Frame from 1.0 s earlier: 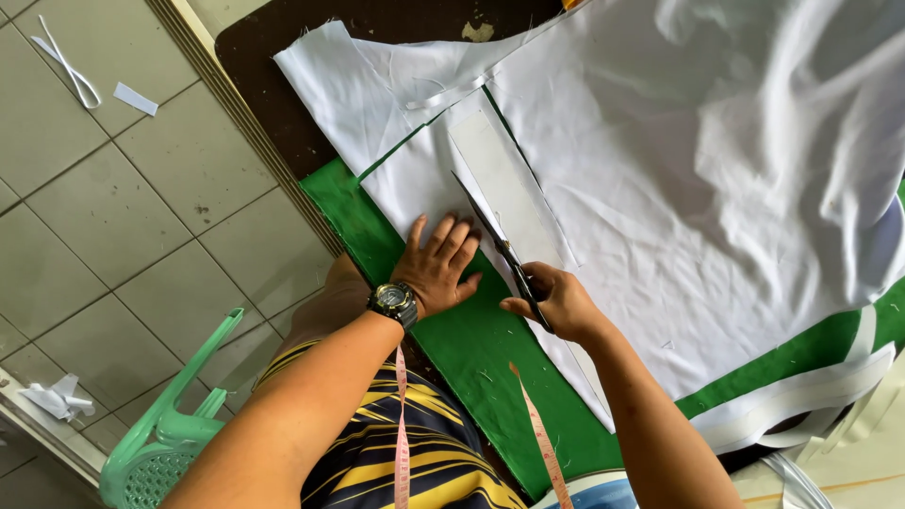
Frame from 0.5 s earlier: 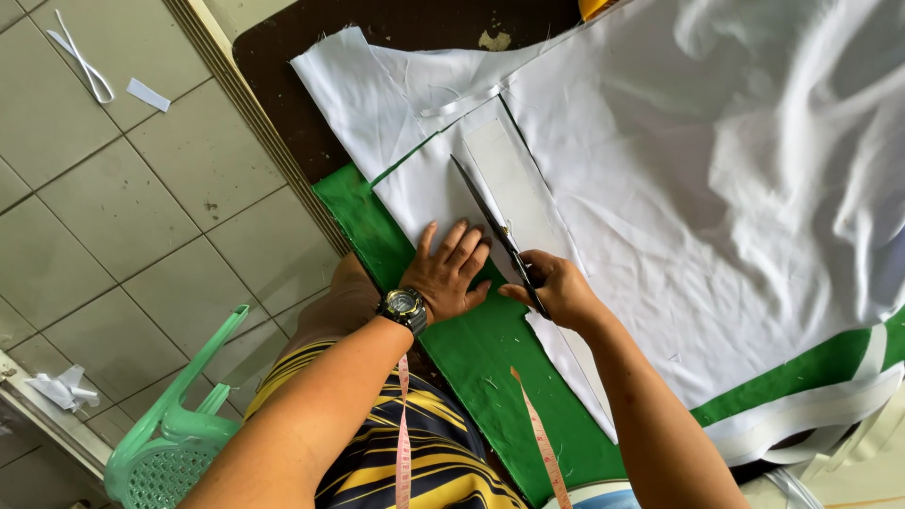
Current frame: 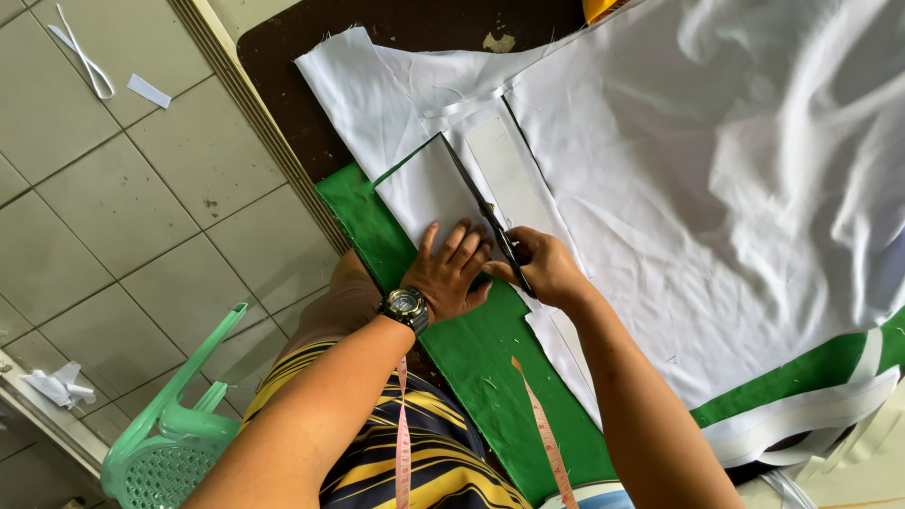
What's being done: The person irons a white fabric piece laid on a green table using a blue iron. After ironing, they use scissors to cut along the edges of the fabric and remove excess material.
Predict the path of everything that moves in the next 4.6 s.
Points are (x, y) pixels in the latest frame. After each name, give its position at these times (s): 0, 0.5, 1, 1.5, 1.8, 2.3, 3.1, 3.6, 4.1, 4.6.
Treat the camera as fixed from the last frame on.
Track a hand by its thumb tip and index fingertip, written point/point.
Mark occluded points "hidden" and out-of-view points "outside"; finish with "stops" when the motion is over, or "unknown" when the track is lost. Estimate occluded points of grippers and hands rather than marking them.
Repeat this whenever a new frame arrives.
black scissors: (491, 216) (550, 293) (533, 397) (426, 423) outside outside outside (673, 508) (663, 477) (653, 457)
white fabric scrap with a thin tail: (427, 194) (425, 209) (361, 281) stops
left hand: (488, 281)/(489, 244) (400, 220)/(400, 215) (306, 174)/(308, 122) (465, 271)/(489, 256) (467, 339)/(467, 317) (525, 315)/(513, 312) (576, 393)/(559, 392) (574, 418)/(566, 415) (572, 421)/(563, 418) (574, 423)/(567, 422)
right hand: (490, 268)/(500, 246) (536, 349)/(545, 324) (487, 415)/(499, 411) (377, 423)/(391, 425) outside outside outside outside outside/(664, 495) outside/(654, 480)

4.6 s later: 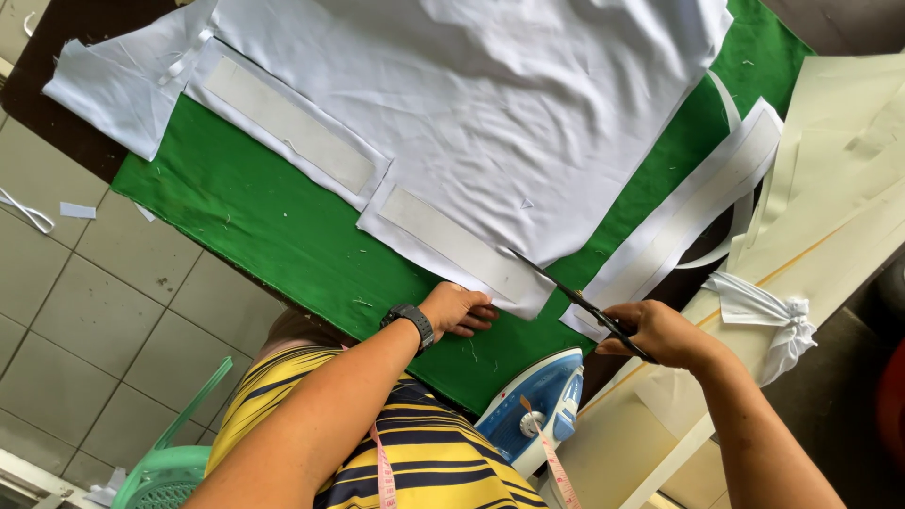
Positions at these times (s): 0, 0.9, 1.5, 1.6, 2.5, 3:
black scissors: (580, 300) (555, 281) (519, 253) (514, 250) (482, 226) (460, 213)
right hand: (597, 350)/(595, 324) (575, 327)/(572, 301) (535, 300)/(535, 273) (535, 297)/(533, 274) (498, 276)/(501, 257) (472, 258)/(484, 245)

